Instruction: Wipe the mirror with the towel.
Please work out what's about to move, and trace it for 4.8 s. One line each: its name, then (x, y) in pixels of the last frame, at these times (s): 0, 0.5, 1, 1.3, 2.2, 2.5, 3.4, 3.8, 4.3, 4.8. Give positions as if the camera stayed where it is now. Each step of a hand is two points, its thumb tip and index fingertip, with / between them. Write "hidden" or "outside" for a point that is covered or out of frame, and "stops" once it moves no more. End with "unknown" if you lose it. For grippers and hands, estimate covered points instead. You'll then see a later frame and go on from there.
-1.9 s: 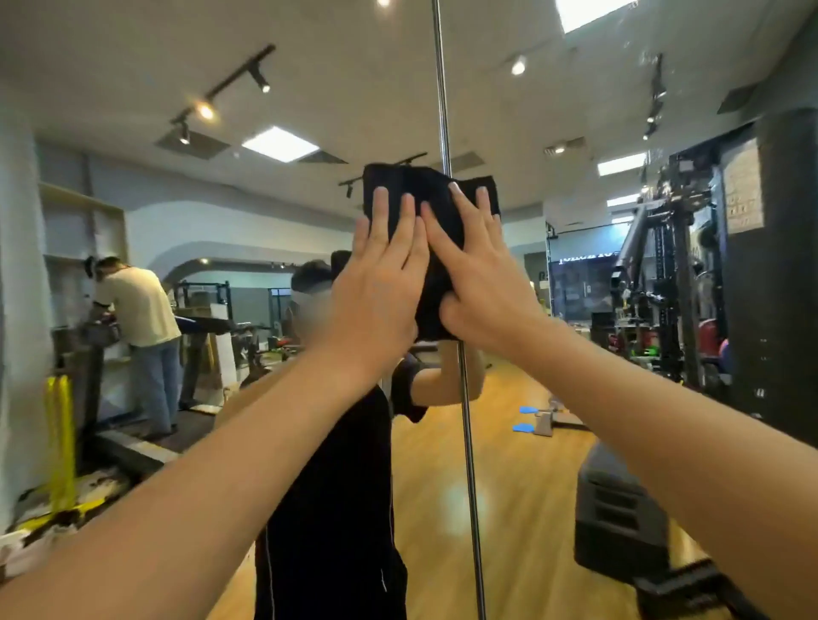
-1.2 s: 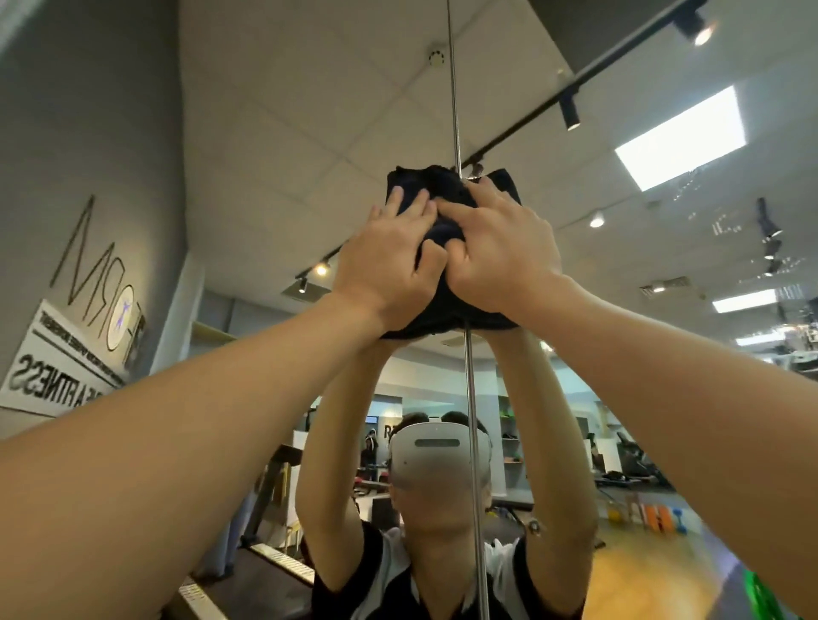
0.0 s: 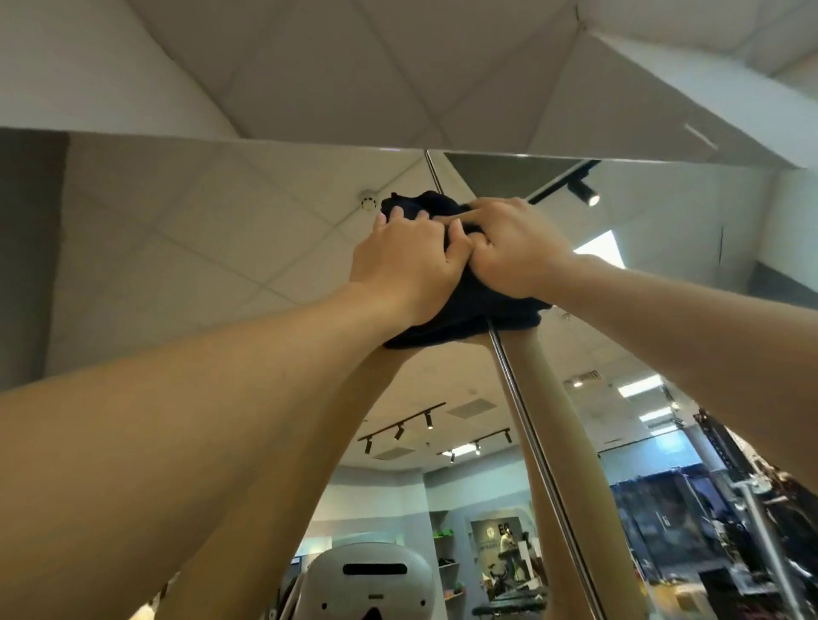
dark folded towel: (454, 266) (468, 183) (602, 183) (653, 182) (815, 192) outside outside (742, 210) (636, 202) (495, 199)
left hand: (453, 225)/(439, 237) (474, 132)/(459, 160) (612, 138)/(590, 162) (676, 139)/(644, 159) outside/(805, 177) outside outside/(797, 192) (753, 185)/(724, 180) (632, 172)/(609, 166) (480, 163)/(474, 186)
right hand: (463, 233)/(430, 232) (484, 145)/(455, 157) (611, 149)/(576, 157) (673, 151)/(640, 163) outside/(792, 170) outside/(808, 174) outside/(795, 184) (776, 165)/(723, 188) (638, 154)/(626, 186) (487, 142)/(478, 179)

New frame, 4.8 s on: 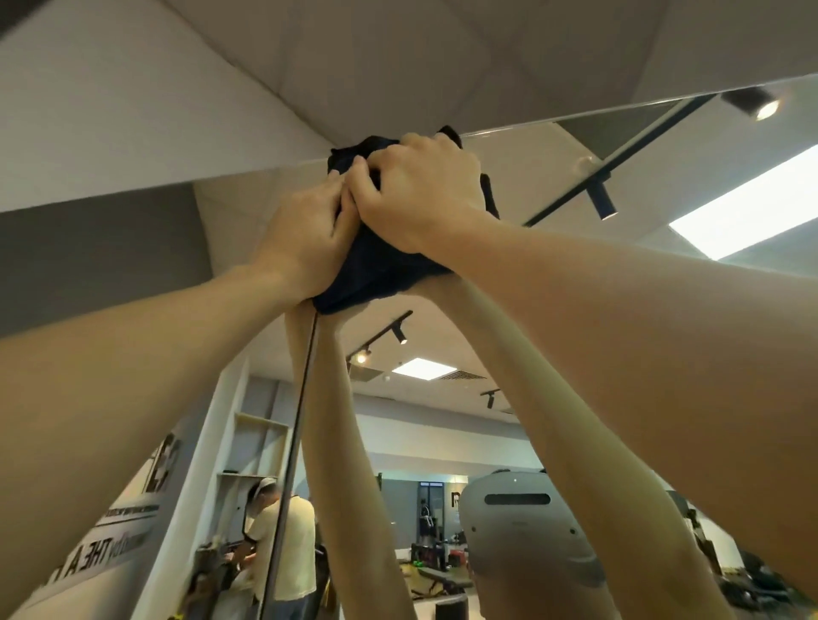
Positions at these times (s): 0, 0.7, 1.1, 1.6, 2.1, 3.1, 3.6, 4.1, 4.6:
dark folded towel: (396, 221) (359, 255) (395, 296) (559, 289) (812, 267) outside outside outside outside
left hand: (356, 184)/(361, 211) (320, 227)/(335, 225) (365, 276)/(364, 242) (536, 273)/(516, 225) outside/(764, 190) outside outside outside outside
right hand: (357, 156)/(382, 195) (322, 201)/(353, 236) (369, 247)/(386, 260) (548, 239)/(536, 252) outside/(777, 210) outside outside outside outside

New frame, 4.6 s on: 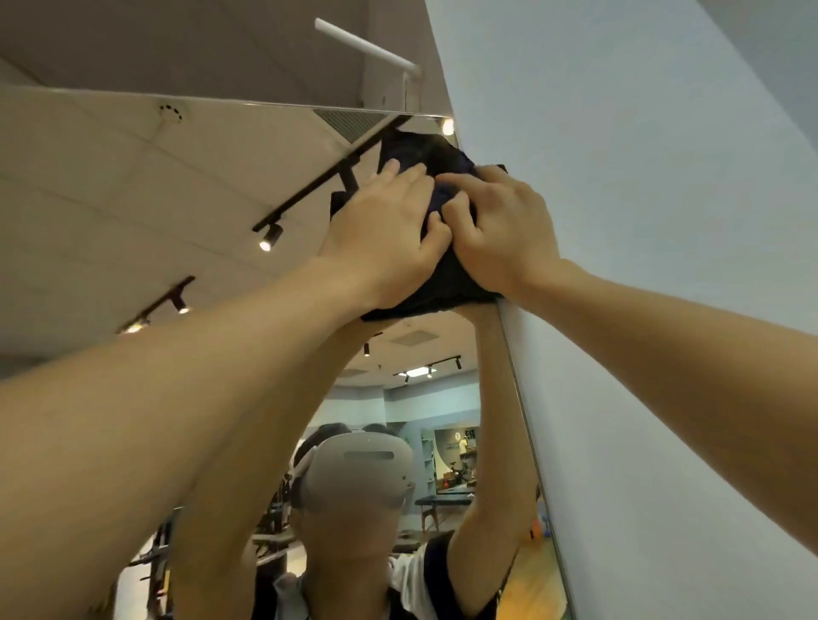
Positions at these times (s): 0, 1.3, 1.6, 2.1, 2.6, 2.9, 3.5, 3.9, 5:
dark folded towel: (427, 228) (286, 326) (138, 338) outside outside outside outside outside outside
left hand: (435, 216)/(422, 178) (254, 337)/(276, 270) (83, 349)/(136, 271) outside outside outside outside outside outside
right hand: (455, 192)/(435, 178) (282, 309)/(308, 260) (125, 318)/(178, 264) outside outside outside outside outside outside

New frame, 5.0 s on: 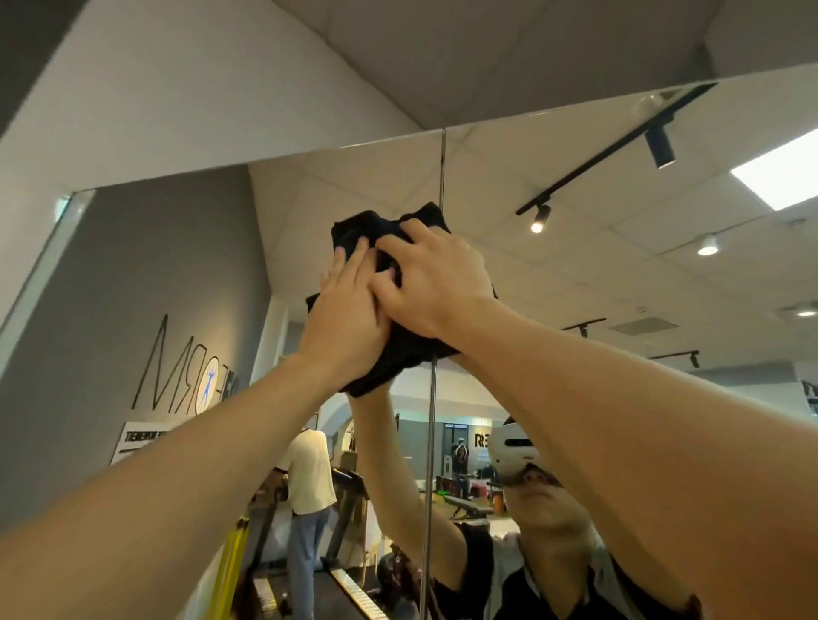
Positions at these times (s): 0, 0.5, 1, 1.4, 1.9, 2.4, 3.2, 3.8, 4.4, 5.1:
dark folded towel: (391, 298) (389, 338) (413, 427) (514, 403) (613, 402) outside outside outside outside outside
left hand: (390, 289)/(384, 251) (385, 328)/(372, 279) (409, 444)/(390, 372) (517, 410)/(492, 344) (629, 412)/(586, 342) outside/(795, 347) outside outside outside outside
right hand: (383, 269)/(389, 256) (382, 317)/(388, 295) (405, 436)/(402, 387) (521, 407)/(506, 355) (635, 409)/(609, 349) outside outside outside outside outside

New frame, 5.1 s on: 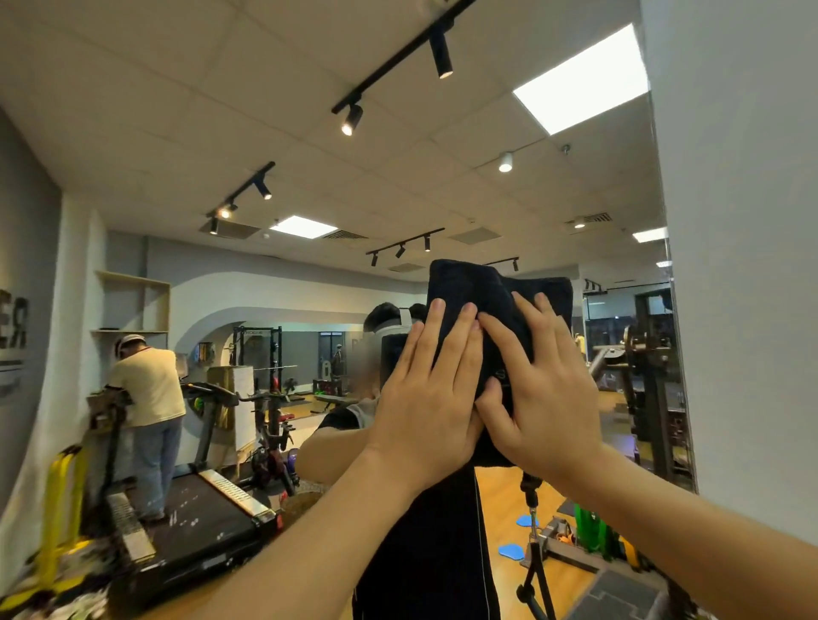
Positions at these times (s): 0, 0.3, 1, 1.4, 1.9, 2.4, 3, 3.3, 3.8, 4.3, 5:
dark folded towel: (483, 363) (384, 367) (167, 381) (38, 393) outside (204, 451) (58, 268) outside outside (153, 523) (379, 320)
left hand: (472, 382)/(463, 320) (373, 386)/(366, 324) (141, 397)/(143, 334) (6, 409)/(11, 343) outside (211, 458)/(209, 393) (21, 273)/(21, 221) outside outside (158, 572)/(146, 484) (360, 360)/(360, 285)
right hand: (483, 378)/(483, 314) (382, 381)/(386, 316) (144, 396)/(162, 325) (13, 412)/(34, 337) outside (219, 454)/(222, 385) (25, 266)/(48, 219) outside outside (170, 548)/(167, 474) (386, 336)/(389, 280)

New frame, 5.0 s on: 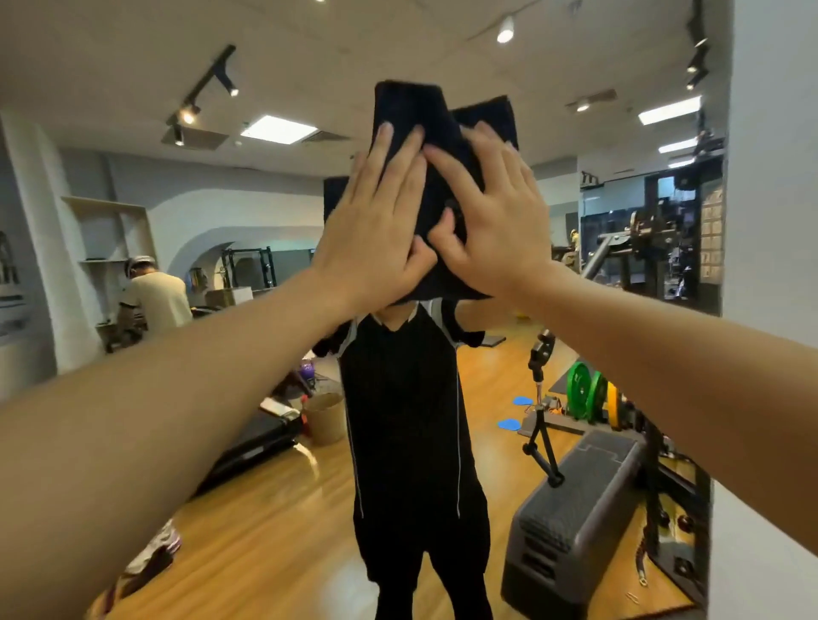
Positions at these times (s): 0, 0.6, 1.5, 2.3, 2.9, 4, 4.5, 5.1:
dark folded towel: (432, 194) (370, 377) (494, 159) (671, 340) (510, 258) (656, 437) (488, 471) (168, 502)
left hand: (418, 237)/(410, 158) (352, 441)/(337, 370) (508, 174)/(489, 97) (692, 363)/(674, 297) (509, 266)/(494, 207) (662, 512)/(638, 409) (474, 536)/(463, 450) (137, 568)/(132, 489)
right hand: (441, 211)/(440, 150) (375, 417)/(367, 358) (522, 157)/(512, 100) (688, 358)/(694, 299) (516, 262)/(513, 205) (654, 455)/(652, 400) (484, 495)/(484, 433) (138, 566)/(158, 477)

